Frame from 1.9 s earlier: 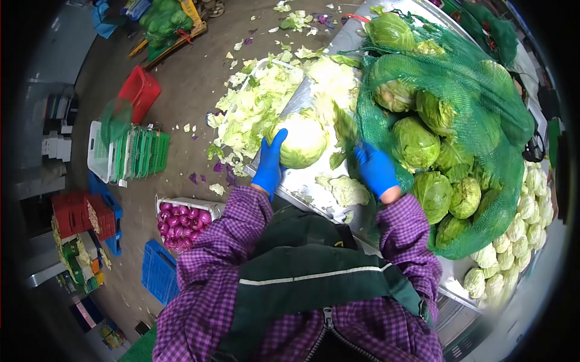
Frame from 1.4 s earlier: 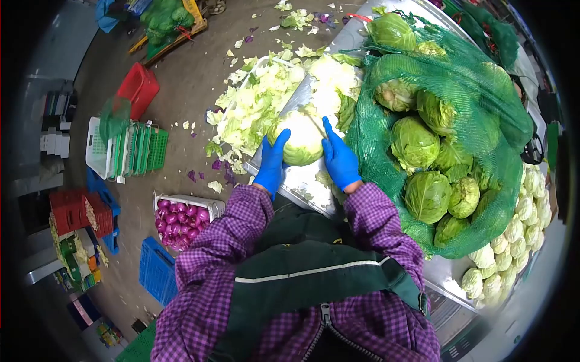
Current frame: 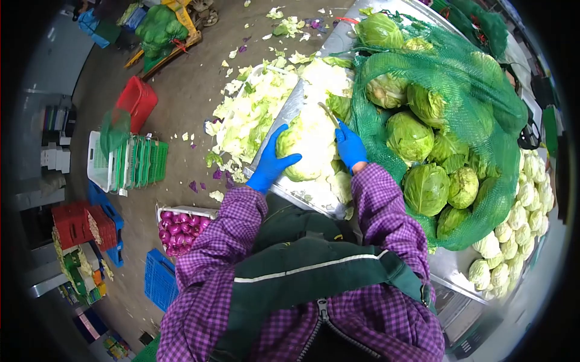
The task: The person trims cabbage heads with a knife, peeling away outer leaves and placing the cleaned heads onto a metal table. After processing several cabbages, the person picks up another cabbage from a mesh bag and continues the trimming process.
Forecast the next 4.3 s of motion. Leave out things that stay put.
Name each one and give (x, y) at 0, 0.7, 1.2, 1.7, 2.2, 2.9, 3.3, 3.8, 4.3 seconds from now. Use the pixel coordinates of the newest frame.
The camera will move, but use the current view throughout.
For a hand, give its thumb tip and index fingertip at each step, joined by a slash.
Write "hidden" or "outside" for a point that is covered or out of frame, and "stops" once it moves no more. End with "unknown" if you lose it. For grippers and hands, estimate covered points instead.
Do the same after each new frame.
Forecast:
pale trimmed cabbage: (304, 150) (295, 146) (301, 146) (296, 137) (286, 142) (295, 144) (300, 136) (304, 137) (304, 137)
curved knife with wooden handle: (331, 116) (322, 126) (328, 109) (329, 116) (330, 123) (339, 118) (331, 109) (321, 98) (323, 111)
left hand: (299, 157)/(287, 128) (292, 150)/(271, 130) (295, 150)/(278, 128) (297, 143)/(281, 121) (294, 151)/(262, 128) (301, 163)/(267, 123) (314, 154)/(274, 125) (315, 157)/(281, 123) (316, 158)/(300, 116)
right hand: (335, 133)/(338, 122) (316, 150)/(322, 137) (329, 121)/(332, 115) (315, 130)/(314, 111) (330, 144)/(333, 132) (328, 135)/(335, 127) (323, 148)/(322, 121) (329, 111)/(331, 102) (317, 135)/(332, 115)

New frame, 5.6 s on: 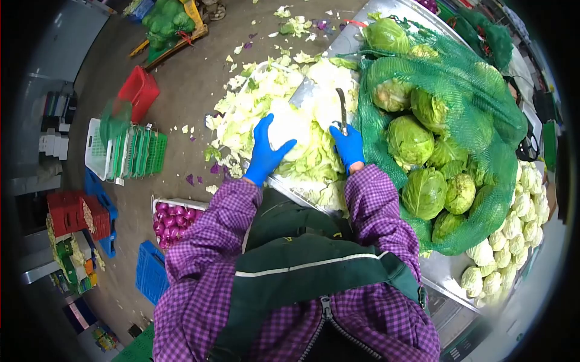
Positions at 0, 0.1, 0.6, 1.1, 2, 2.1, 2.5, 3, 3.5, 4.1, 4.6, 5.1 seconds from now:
pale trimmed cabbage: (287, 133) (289, 132) (269, 133) (234, 137) (258, 142) (258, 141) (286, 132) (293, 120) (295, 130) (300, 141) (288, 154) (287, 156)
curved knife with wooden handle: (343, 110) (329, 112) (326, 137) (278, 96) (272, 130) (280, 120) (317, 119) (305, 126) (337, 93) (316, 121) (306, 118) (298, 132)
left hand: (294, 144)/(271, 117) (295, 140)/(273, 114) (260, 137)/(256, 122) (206, 143)/(228, 128) (230, 136)/(261, 137) (230, 136)/(261, 136) (284, 155)/(262, 130) (302, 137)/(278, 98) (301, 154)/(277, 115) (304, 153)/(291, 124) (292, 169)/(267, 135) (300, 171)/(282, 133)
right hand: (327, 130)/(333, 130) (313, 137)/(331, 121) (315, 162)/(329, 142) (264, 120)/(275, 107) (280, 150)/(280, 131) (283, 142)/(285, 129) (311, 139)/(314, 128) (311, 136)/(315, 110) (337, 104)/(341, 96) (308, 131)/(312, 114) (301, 147)/(310, 121) (290, 148)/(292, 130)

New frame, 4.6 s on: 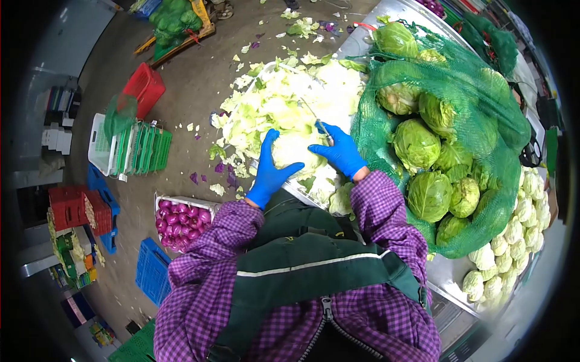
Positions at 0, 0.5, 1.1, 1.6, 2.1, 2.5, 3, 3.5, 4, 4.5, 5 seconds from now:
pale trimmed cabbage: (297, 154) (297, 155) (291, 150) (268, 125) (280, 122) (295, 137) (297, 144) (296, 149) (291, 160) (276, 143) (268, 135)
curved knife with wooden handle: (316, 119) (309, 131) (351, 121) (313, 113) (335, 111) (309, 121) (311, 130) (299, 130) (311, 124) (318, 127) (302, 134)
left hand: (302, 169)/(277, 134) (309, 171)/(292, 133) (293, 163)/(269, 131) (232, 139)/(233, 108) (293, 143)/(255, 106) (308, 159)/(277, 119) (307, 168)/(280, 127) (306, 166)/(280, 130) (280, 180)/(279, 137) (244, 149)/(263, 134) (267, 145)/(248, 124)
right hand: (311, 147)/(320, 121) (300, 148)/(303, 130) (344, 120)/(347, 120) (306, 109)/(299, 106) (316, 130)/(321, 115) (306, 136)/(312, 121) (306, 143)/(311, 125) (311, 145)/(310, 134) (309, 141)/(308, 132) (311, 159)/(310, 138) (284, 151)/(295, 117)

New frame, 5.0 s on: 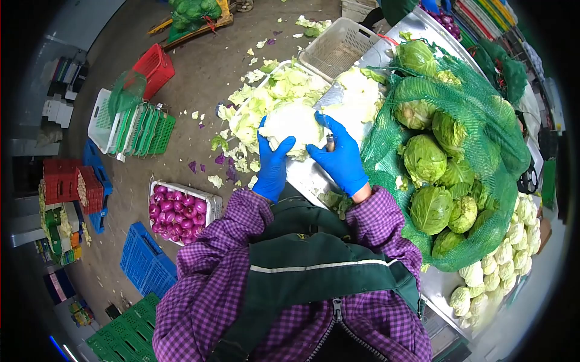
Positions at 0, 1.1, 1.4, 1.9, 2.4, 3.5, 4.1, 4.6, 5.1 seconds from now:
pale trimmed cabbage: (293, 130) (294, 125) (294, 128) (303, 118) (292, 108) (316, 143) (312, 125) (310, 138) (313, 136)
curved knife with wooden handle: (327, 135) (343, 128) (345, 119) (340, 143) (360, 128) (403, 164) (356, 130) (326, 143) (328, 140)
left hand: (291, 140)/(272, 117) (281, 133)/(273, 112) (262, 124)/(294, 117) (269, 120)/(300, 111) (256, 114)/(299, 105) (305, 148)/(308, 126) (293, 131)/(297, 111) (314, 142)/(299, 129) (316, 138)/(304, 128)
right hand: (307, 148)/(322, 117) (330, 131)/(335, 116) (326, 138)/(328, 130) (319, 143)/(331, 126) (336, 136)/(340, 128) (360, 169)/(367, 157) (337, 144)/(343, 126) (329, 160)/(331, 154) (332, 160)/(332, 159)

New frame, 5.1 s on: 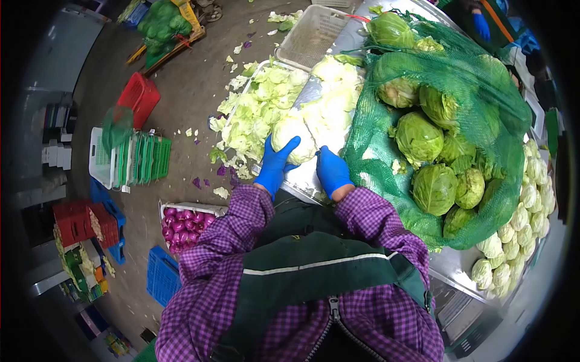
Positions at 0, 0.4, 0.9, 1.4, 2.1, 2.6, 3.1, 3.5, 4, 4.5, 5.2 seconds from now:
pale trimmed cabbage: (295, 138) (286, 144) (249, 150) (277, 154) (313, 230) (388, 252) (477, 278) (490, 293) (517, 287) (515, 273) hidden
curved knife with wooden handle: (313, 138) (306, 127) (295, 107) (328, 123) (373, 238) (426, 277) (475, 292) (469, 300) (502, 298) (497, 275) (470, 208)
left hand: (297, 140)/(285, 131) (272, 146)/(281, 140) (264, 168)/(270, 142) (285, 182)/(295, 153) (301, 212)/(335, 230) (371, 242)/(397, 251) (477, 282)/(468, 280) (482, 279)/(477, 276) (480, 262)/(477, 259) (465, 257)/(460, 253) (444, 194)/(430, 161)
right hand: (321, 158)/(320, 156) (329, 139)/(329, 134) (288, 120)/(284, 111) (313, 141)/(310, 139) (355, 246)/(350, 230) (405, 285)/(429, 258) (467, 301)/(477, 278) (482, 309)/(486, 293) (514, 295)/(513, 293) (508, 280)/(509, 278) (461, 222)/(463, 209)

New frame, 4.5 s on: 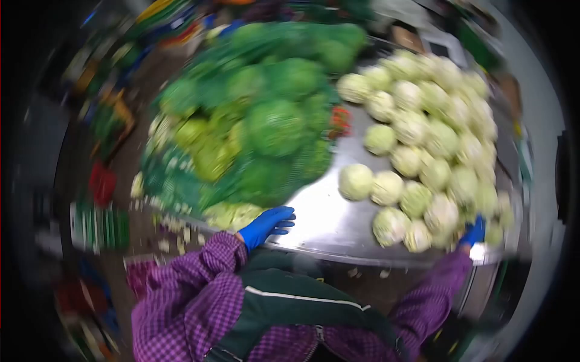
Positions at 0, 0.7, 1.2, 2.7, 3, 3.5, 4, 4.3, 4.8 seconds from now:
curved knife with wooden handle: (395, 214) (224, 154) (182, 160) (149, 166) (146, 161) (141, 153) (139, 150) (151, 149) (157, 141)
green leafy cabbage: (210, 160) (209, 159) (149, 188) (136, 163) (133, 167) (129, 168) (134, 163) (136, 162) (141, 164)
left hand: (287, 211)/(293, 212) (203, 160)/(189, 144) (128, 195)/(138, 181) (130, 160)/(127, 151) (126, 167)/(126, 155) (126, 170)/(118, 163) (124, 160)/(128, 162) (124, 160)/(129, 160) (132, 165)/(131, 158)
right hand: (477, 215)/(480, 212) (217, 171)/(225, 160) (177, 175)/(181, 156) (148, 170)/(151, 168) (147, 154)/(150, 156) (140, 161)/(144, 164) (141, 157)/(145, 149) (151, 155)/(159, 151) (156, 147)/(163, 142)

